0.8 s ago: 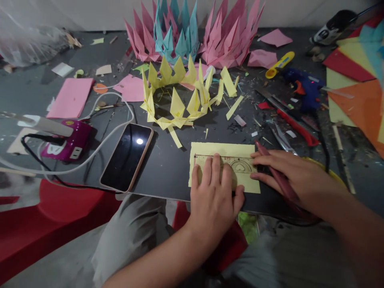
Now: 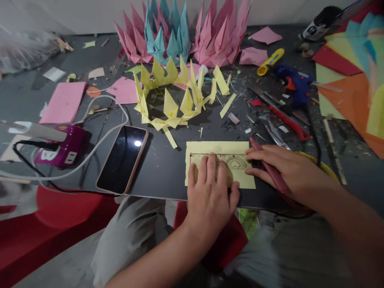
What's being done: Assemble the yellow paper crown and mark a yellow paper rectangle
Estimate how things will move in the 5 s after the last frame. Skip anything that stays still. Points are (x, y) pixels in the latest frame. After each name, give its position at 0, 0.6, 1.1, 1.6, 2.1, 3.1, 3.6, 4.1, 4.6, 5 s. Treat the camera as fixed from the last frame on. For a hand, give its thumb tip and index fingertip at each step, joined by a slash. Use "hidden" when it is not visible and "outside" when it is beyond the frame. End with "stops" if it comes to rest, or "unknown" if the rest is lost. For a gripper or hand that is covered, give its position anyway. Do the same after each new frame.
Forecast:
yellow paper rectangle: (220, 164) (220, 164) (220, 164) (220, 164) (220, 164) (220, 164) (220, 164) (220, 164) (218, 163) (208, 160)
clear plastic ruler: (233, 162) (233, 163) (233, 162) (229, 163) (230, 163) (232, 162) (233, 162) (234, 162) (234, 158) (244, 132)
pink marker pen: (270, 166) (270, 168) (265, 148) (216, 146) (215, 153) (246, 139) (247, 135) (286, 145) (276, 159) (305, 148)
left hand: (234, 181)/(223, 162) (233, 180)/(223, 162) (235, 181)/(224, 162) (239, 187)/(225, 160) (245, 192)/(227, 160) (238, 184)/(224, 162) (236, 183)/(224, 161) (234, 182)/(223, 162) (249, 206)/(236, 190) (253, 198)/(234, 168)
right hand: (249, 169)/(245, 160) (249, 169)/(245, 159) (237, 149)/(227, 139) (197, 147)/(198, 155) (197, 153)/(199, 161) (225, 138)/(235, 153) (226, 136)/(240, 152) (257, 150)/(247, 140) (256, 168)/(256, 153) (272, 153)/(279, 139)

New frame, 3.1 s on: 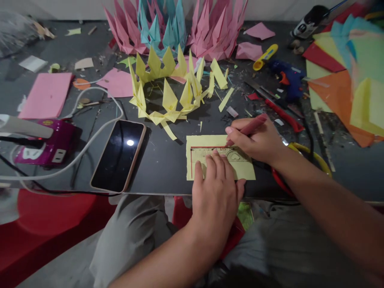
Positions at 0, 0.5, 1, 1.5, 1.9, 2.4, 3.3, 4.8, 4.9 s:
yellow paper rectangle: (220, 157) (220, 157) (220, 157) (219, 156) (208, 154) (214, 171) (206, 165) (205, 169) (205, 169)
clear plastic ruler: (233, 154) (234, 154) (234, 154) (234, 150) (244, 124) (248, 124) (226, 152) (232, 154) (232, 154)
pink marker pen: (247, 130) (248, 126) (287, 134) (275, 150) (303, 137) (310, 142) (268, 155) (272, 157) (272, 157)
left hand: (240, 176)/(225, 155) (237, 175)/(224, 154) (235, 174)/(224, 155) (252, 196)/(237, 182) (255, 188)/(235, 161) (196, 162)/(197, 153) (198, 181)/(182, 150) (229, 178)/(226, 159) (228, 178)/(226, 160)
right hand: (226, 131)/(236, 145) (227, 128)/(240, 143) (258, 140)/(247, 132) (256, 159)/(255, 145) (272, 144)/(278, 129) (277, 146)/(284, 131) (249, 160)/(248, 149) (253, 162)/(250, 151) (253, 162)/(250, 151)

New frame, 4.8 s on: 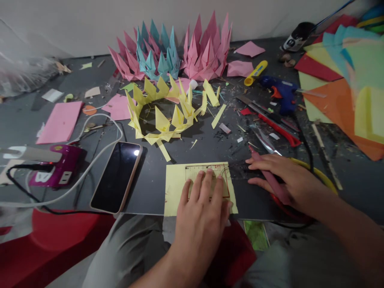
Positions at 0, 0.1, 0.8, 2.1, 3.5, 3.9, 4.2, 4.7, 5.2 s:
yellow paper rectangle: (200, 188) (200, 188) (200, 188) (200, 188) (200, 188) (200, 188) (200, 188) (204, 179) (202, 173)
clear plastic ruler: (228, 172) (228, 172) (228, 173) (227, 174) (227, 175) (228, 175) (227, 175) (240, 152) (231, 174)
pink marker pen: (269, 176) (269, 176) (269, 177) (284, 166) (232, 152) (248, 145) (270, 158) (300, 165) (282, 180)
left hand: (224, 199)/(221, 178) (224, 199)/(221, 179) (224, 199)/(222, 179) (228, 199)/(222, 179) (222, 199)/(221, 178) (224, 198)/(222, 179) (224, 200)/(220, 179) (184, 201)/(185, 184) (233, 232)/(217, 199)
right hand: (250, 180)/(247, 169) (250, 180)/(246, 169) (251, 179)/(247, 169) (260, 165)/(249, 155) (214, 159)/(216, 164) (228, 151)/(231, 158) (248, 166)/(240, 156) (265, 174)/(268, 159) (258, 186)/(258, 174)

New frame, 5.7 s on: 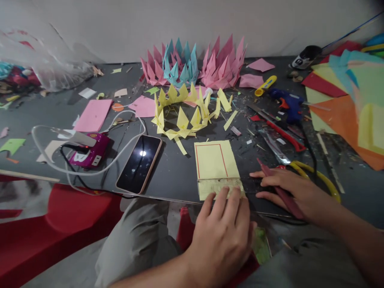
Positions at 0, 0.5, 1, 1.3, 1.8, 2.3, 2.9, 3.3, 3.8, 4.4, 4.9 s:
clear plastic ruler: (236, 186) (235, 186) (235, 186) (233, 186) (234, 186) (236, 186) (236, 186) (238, 185) (244, 186) (252, 188) (252, 188)
pink marker pen: (281, 191) (277, 189) (281, 173) (227, 166) (222, 168) (242, 166) (264, 158) (267, 155) (224, 178) (223, 171) (223, 170)
small translucent pen cap: (236, 131) (236, 131) (236, 131) (236, 131) (236, 131) (236, 131) (236, 131) (236, 131) (236, 131) (238, 127) (253, 153)
left hand: (252, 221)/(246, 199) (244, 217)/(237, 192) (241, 215)/(238, 193) (238, 214)/(236, 193) (237, 214)/(235, 194) (239, 212)/(236, 191) (240, 213)/(237, 192) (253, 221)/(244, 195) (234, 178)/(239, 176) (231, 177)/(229, 176) (229, 177)/(227, 171)
right hand: (260, 191)/(259, 186) (258, 192)/(257, 186) (260, 175)/(246, 163) (216, 167)/(213, 172) (210, 172)/(209, 179) (229, 170)/(230, 177) (245, 159)/(245, 167) (272, 159)/(256, 152) (244, 193)/(237, 190) (241, 133)/(238, 132) (259, 154)/(250, 150)

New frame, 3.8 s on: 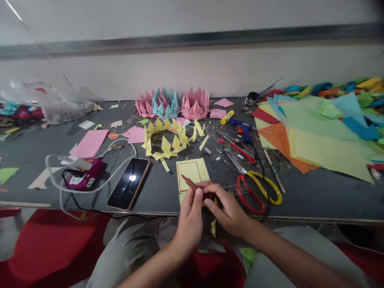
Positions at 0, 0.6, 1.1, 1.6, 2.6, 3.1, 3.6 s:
clear plastic ruler: (211, 194) (214, 193) (214, 193) (214, 193) (211, 197) (226, 166) (224, 188)
pink marker pen: (195, 187) (195, 182) (196, 182) (198, 187) (215, 158) stops
small translucent pen cap: (208, 150) (208, 149) (214, 167) (209, 179) hidden hidden hidden
left hand: (200, 186)/(207, 186) (198, 186)/(202, 187) (198, 186)/(201, 184) (200, 192)/(200, 191) (192, 170)/(182, 158) (196, 172)/(182, 165) (195, 171)/(180, 149)
right hand: (209, 198)/(204, 195) (210, 154)/(209, 153) (216, 168)/(212, 166) (212, 177)/(206, 179) (218, 208)/(210, 195) (226, 169)/(229, 159) (250, 192)/(259, 190)

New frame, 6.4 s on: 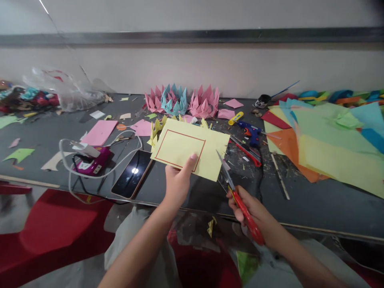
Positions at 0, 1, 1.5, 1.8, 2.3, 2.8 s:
yellow paper rectangle: (190, 150) (198, 157) (199, 160) (199, 160) (201, 165) (208, 174)
left hand: (195, 154)/(193, 153) (202, 167)/(202, 159) (204, 170)/(203, 160) (204, 172)/(204, 161) (207, 176)/(209, 165) (215, 186)/(217, 172)

